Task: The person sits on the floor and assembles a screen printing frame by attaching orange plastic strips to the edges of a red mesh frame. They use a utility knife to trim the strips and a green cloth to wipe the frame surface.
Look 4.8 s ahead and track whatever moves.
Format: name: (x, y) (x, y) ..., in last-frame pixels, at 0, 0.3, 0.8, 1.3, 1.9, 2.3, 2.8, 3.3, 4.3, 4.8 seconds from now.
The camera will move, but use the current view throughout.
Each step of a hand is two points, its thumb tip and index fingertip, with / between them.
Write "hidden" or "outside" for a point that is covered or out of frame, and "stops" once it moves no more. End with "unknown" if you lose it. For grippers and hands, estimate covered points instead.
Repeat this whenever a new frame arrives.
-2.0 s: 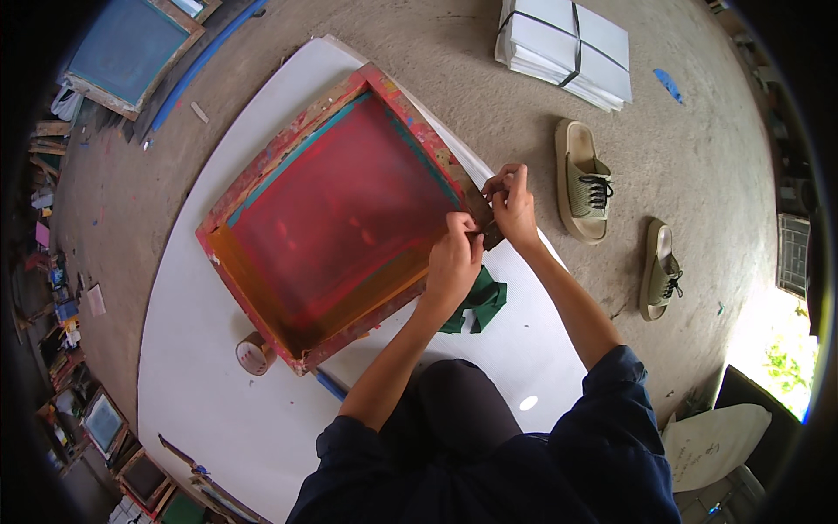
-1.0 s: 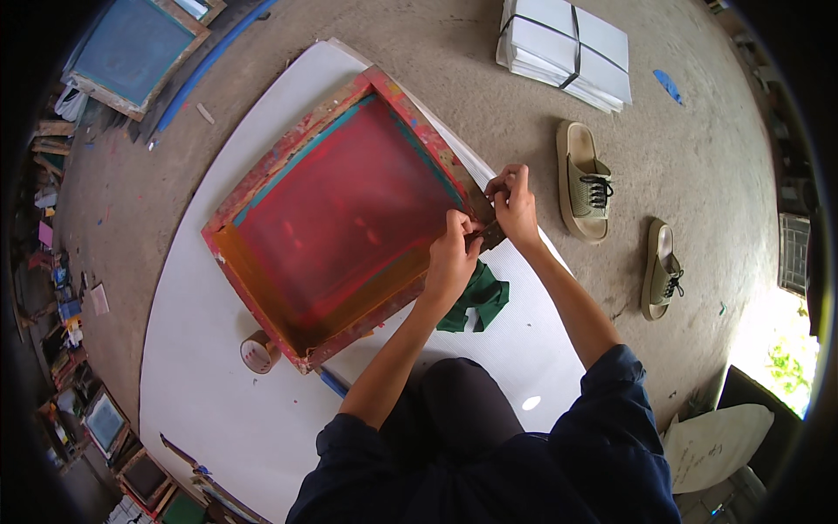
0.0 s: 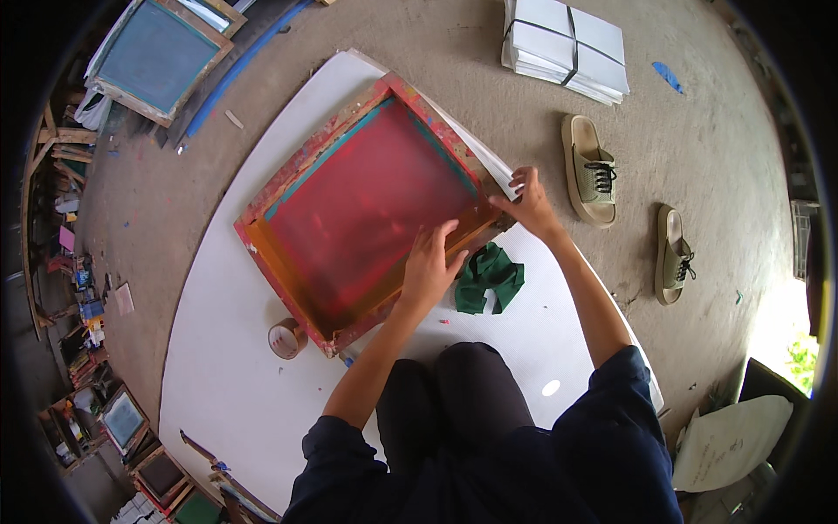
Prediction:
blue utility knife: (347, 360) (347, 360) (347, 360) (347, 360) (356, 380) (371, 356) (518, 247) (514, 240) (506, 246) (506, 246)
left hand: (467, 250)/(459, 223) (487, 238)/(484, 223) (470, 252)/(468, 230) (326, 377)/(323, 367) (343, 361)/(339, 348) (327, 338)/(323, 324) (473, 235)/(469, 225) (479, 223)/(475, 218) stops
right hand: (498, 196)/(517, 172) (498, 208)/(517, 181) (505, 204)/(525, 183) (358, 329)/(352, 316) (353, 366)/(349, 345) (371, 331)/(367, 313) (516, 262)/(522, 244) (508, 256)/(515, 240) (503, 259)/(508, 247) (503, 261)/(509, 244)

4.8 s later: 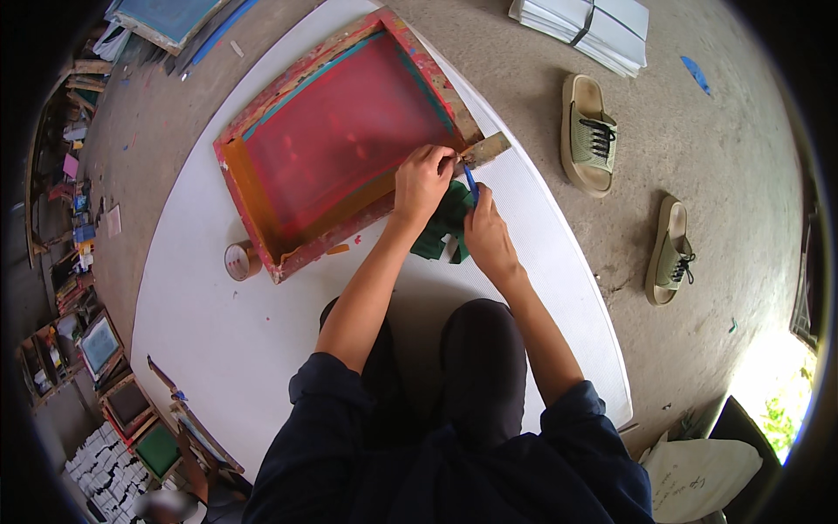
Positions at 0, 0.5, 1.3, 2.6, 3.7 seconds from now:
blue utility knife: (473, 185) (475, 190) (477, 193) (481, 199) (499, 219)
right hand: (471, 205)/(482, 188) (477, 210)/(486, 196) (475, 211)/(484, 206) (480, 215)/(489, 205) (500, 228)/(516, 211)

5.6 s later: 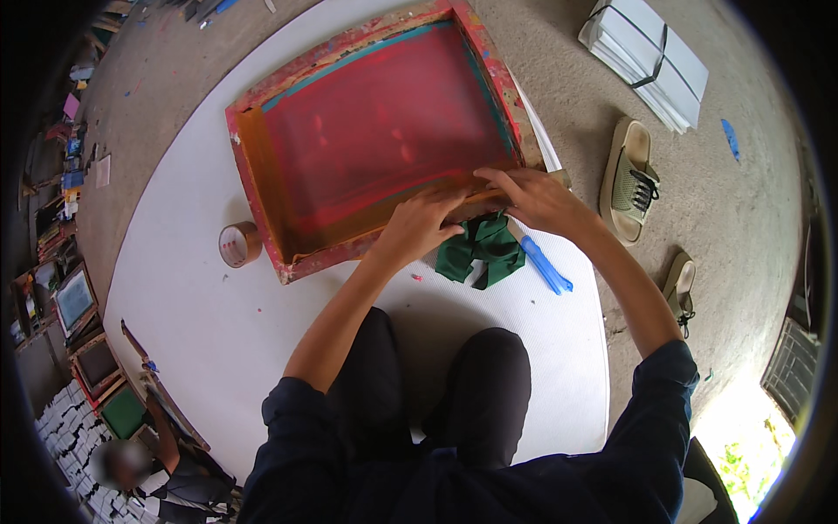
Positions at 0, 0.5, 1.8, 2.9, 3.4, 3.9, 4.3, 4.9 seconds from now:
orange tape strip: (386, 219) (385, 220) (399, 213) (382, 227) (369, 236) stops
left hand: (460, 227)/(464, 189) (460, 226)/(475, 190) (355, 260)/(351, 229) (312, 281)/(307, 245) (308, 274)/(279, 241) (308, 279)/(287, 249) (291, 275)/(284, 265) (288, 269)/(285, 267)
right hand: (503, 203)/(483, 172) (507, 206)/(485, 188) (483, 228)/(443, 182) (402, 256)/(373, 211) (327, 278)/(305, 242) (313, 275)/(291, 247) (323, 280)/(306, 248) (323, 281)/(304, 257)

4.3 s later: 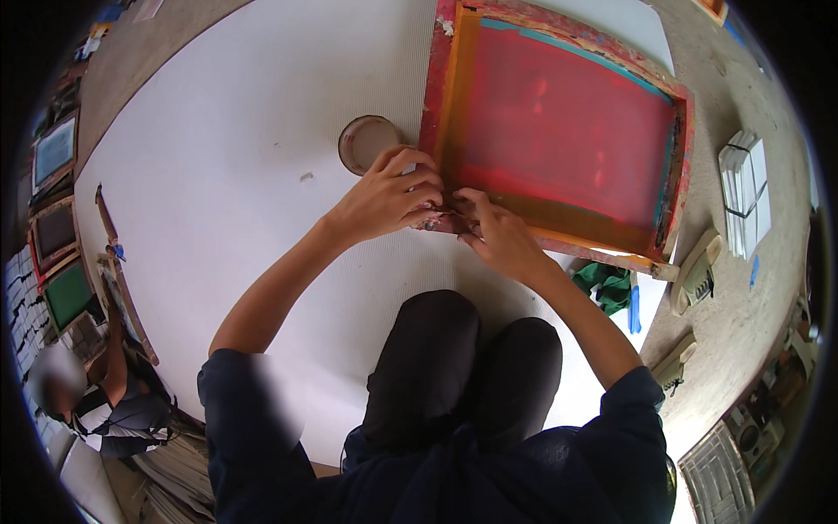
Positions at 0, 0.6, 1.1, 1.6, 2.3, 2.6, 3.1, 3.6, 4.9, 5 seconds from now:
orange tape strip: (554, 223) (552, 221) (553, 222) (551, 223) (559, 226) (566, 225) (567, 226) (561, 231) (583, 240) (581, 238)
left hand: (434, 217)/(433, 202) (427, 207)/(428, 204) (418, 228)/(432, 211) (414, 235)/(427, 209) (432, 229)/(461, 213) (477, 234)/(501, 195) (488, 232)/(516, 190) (518, 242)/(562, 227) (594, 260)/(619, 244) (592, 263)/(620, 256)
right hand: (462, 238)/(463, 194) (459, 238)/(455, 203) (462, 235)/(450, 233) (456, 254)/(448, 237) (482, 262)/(465, 233) (501, 240)/(497, 205) (534, 253)/(537, 214) (638, 234)/(654, 217) (641, 260)/(662, 235) (640, 260)/(655, 238)

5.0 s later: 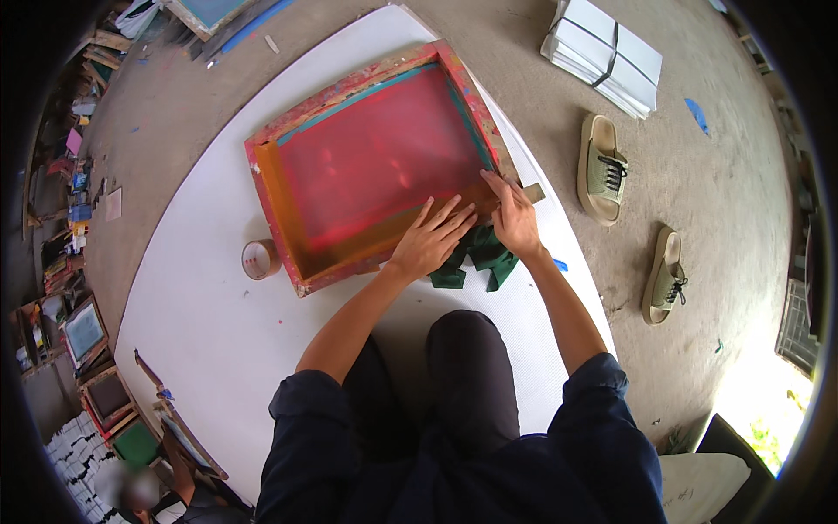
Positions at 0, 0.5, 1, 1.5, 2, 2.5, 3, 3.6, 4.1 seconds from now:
green cloth: (478, 257) (467, 251) (485, 199) (435, 227) (481, 235) (350, 251) (340, 246) (348, 251) (342, 254)
left hand: (456, 241)/(474, 218) (389, 258)/(383, 231) (334, 223)/(325, 212) (286, 223)/(276, 214) (284, 224)/(279, 209) (285, 236)/(275, 217) (294, 232)/(287, 218) stops
right hand: (500, 207)/(491, 178) (471, 243)/(471, 233) (487, 189)/(485, 178) (412, 224)/(414, 218) (486, 224)/(485, 217) (335, 246)/(338, 241) (321, 248)/(323, 244) (333, 231)/(329, 227) (322, 246)/(324, 244)

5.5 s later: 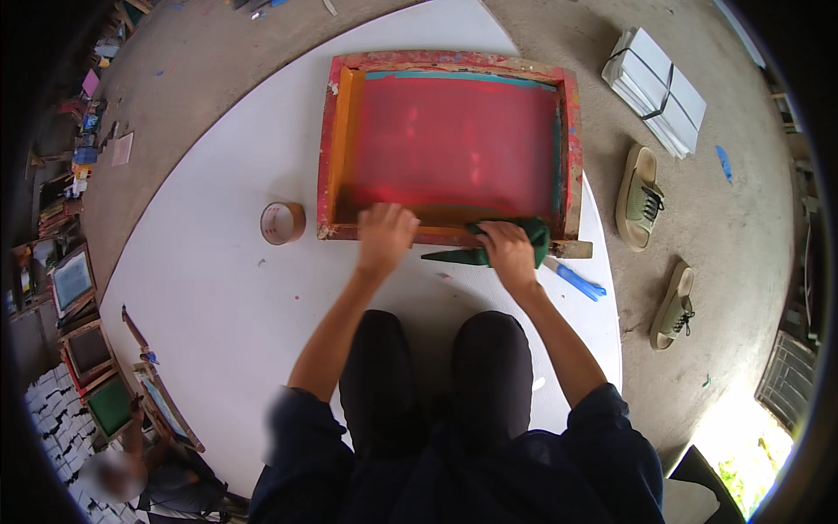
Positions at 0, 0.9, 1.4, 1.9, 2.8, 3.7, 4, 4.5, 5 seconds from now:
green cloth: (513, 242) (537, 238) (539, 241) (538, 234) (461, 214) (415, 199) (389, 202) (515, 204) (449, 201)
left hand: (415, 222)/(406, 218) (434, 236)/(432, 211) (437, 238)/(432, 215) (437, 236)/(434, 212) (351, 188)/(353, 184) (323, 187)/(327, 178) (326, 191)/(329, 178) (371, 210)/(368, 198) (396, 252)/(375, 228)
right hand: (481, 237)/(484, 227) (539, 227)/(535, 224) (543, 237)/(538, 221) (534, 260)/(531, 230) (439, 225)/(429, 213) (403, 216)/(392, 202) (364, 219)/(360, 203) (508, 233)/(502, 216) (426, 229)/(429, 213)

